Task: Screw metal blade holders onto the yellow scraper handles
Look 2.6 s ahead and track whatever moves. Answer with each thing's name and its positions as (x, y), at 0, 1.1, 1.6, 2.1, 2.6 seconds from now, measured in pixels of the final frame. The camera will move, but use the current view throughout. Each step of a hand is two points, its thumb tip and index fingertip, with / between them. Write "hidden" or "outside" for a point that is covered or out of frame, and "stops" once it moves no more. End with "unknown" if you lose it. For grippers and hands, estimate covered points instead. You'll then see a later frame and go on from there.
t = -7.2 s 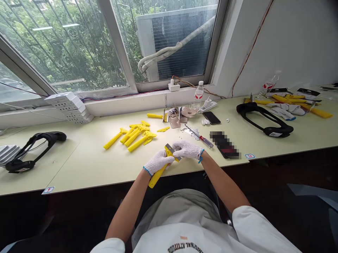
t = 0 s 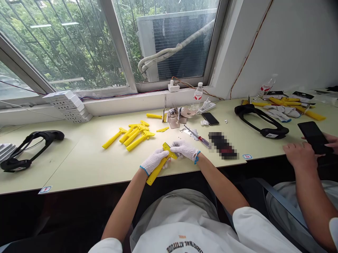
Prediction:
right hand: (293, 164)/(297, 154) (304, 166)/(293, 160) (292, 177)/(292, 168) unknown

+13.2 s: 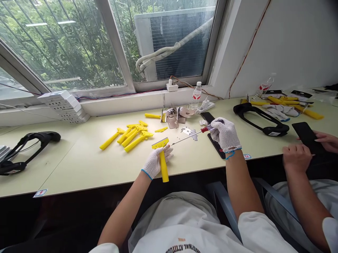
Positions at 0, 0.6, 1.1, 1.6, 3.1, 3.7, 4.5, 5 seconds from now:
red and clear screwdriver: (200, 131) (197, 134) (197, 134) (197, 134) (193, 134) (195, 134) hidden hidden
right hand: (287, 141)/(292, 150) (303, 145)/(300, 155) (327, 133)/(320, 139) (294, 138)/(284, 139) (273, 138)/(258, 140) (270, 139)/(260, 143) unknown

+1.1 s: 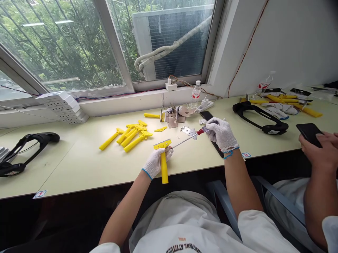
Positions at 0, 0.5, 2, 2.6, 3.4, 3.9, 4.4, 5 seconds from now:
right hand: (325, 130)/(319, 137) (293, 136)/(283, 137) (272, 136)/(257, 139) (270, 137)/(259, 142) unknown

